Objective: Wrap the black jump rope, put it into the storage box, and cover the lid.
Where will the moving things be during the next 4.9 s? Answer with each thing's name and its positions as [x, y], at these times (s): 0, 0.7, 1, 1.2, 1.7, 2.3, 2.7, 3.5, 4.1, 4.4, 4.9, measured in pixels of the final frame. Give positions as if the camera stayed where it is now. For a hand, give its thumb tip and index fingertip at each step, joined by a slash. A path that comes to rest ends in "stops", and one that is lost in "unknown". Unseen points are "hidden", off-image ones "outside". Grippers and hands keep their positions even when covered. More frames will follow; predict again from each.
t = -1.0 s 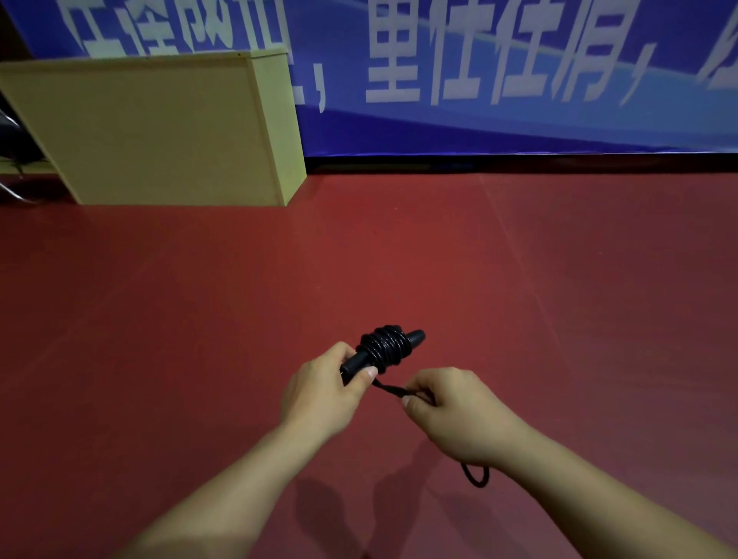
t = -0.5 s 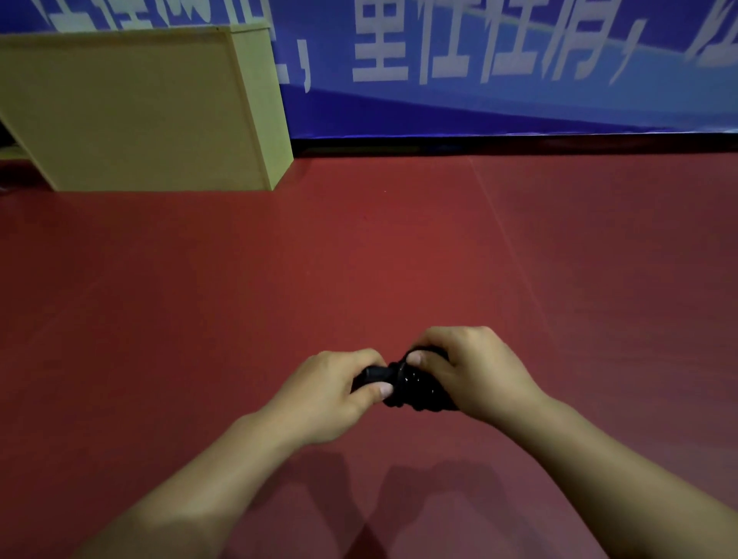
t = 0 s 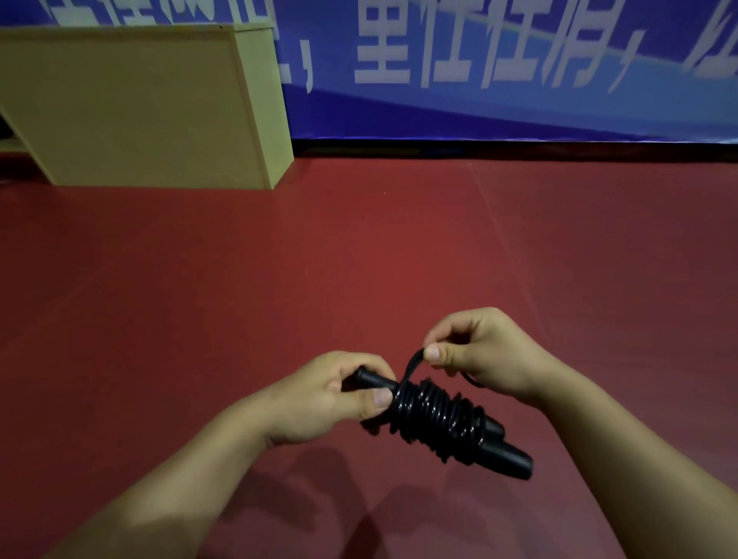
black jump rope: [436, 421] [394, 324] [393, 331] [387, 341] [373, 367] [393, 407] [367, 392] [364, 400] [377, 401] [374, 393] [357, 377]
left hand: [399, 396]/[396, 402] [365, 333]/[372, 342] [361, 336]/[364, 349] [360, 341]/[357, 357] [360, 355]/[340, 364] [380, 351]/[390, 354] [365, 321]/[402, 352] [376, 325]/[392, 355] [393, 338]/[391, 371] [395, 340]/[388, 369] [382, 340]/[359, 374]
right hand: [419, 355]/[425, 357] [373, 371]/[383, 385] [378, 374]/[378, 392] [376, 379]/[376, 394] [380, 374]/[377, 383] [389, 351]/[383, 357] [383, 348]/[383, 356] [390, 334]/[389, 347] [404, 325]/[407, 333] [414, 308]/[417, 337] [384, 325]/[377, 329]

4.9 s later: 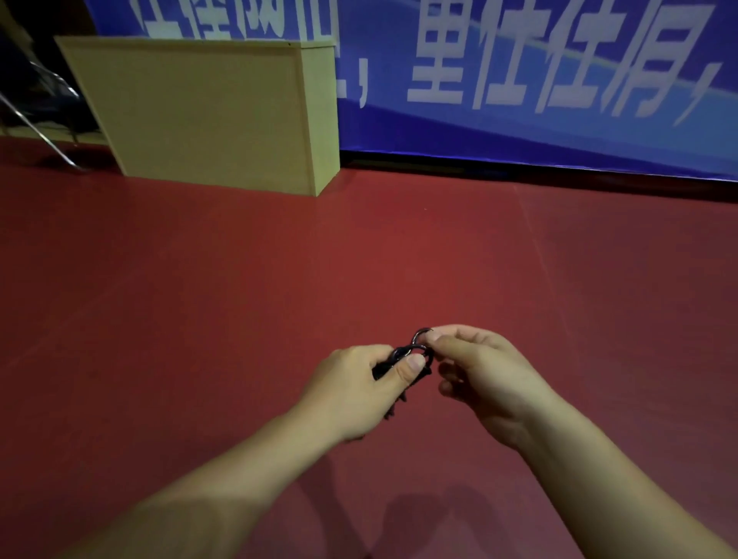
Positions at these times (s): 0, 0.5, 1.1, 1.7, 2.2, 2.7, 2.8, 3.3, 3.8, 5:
black jump rope: [395, 386] [255, 434] outside outside outside outside outside hidden hidden hidden
left hand: [423, 352]/[393, 383] [301, 338]/[300, 388] [82, 489]/[127, 512] outside outside outside outside outside outside outside
right hand: [423, 338]/[417, 341] [321, 340]/[310, 333] [135, 490]/[131, 483] outside outside outside/[77, 538] outside/[85, 533] outside/[151, 553] outside/[168, 530] outside/[153, 548]

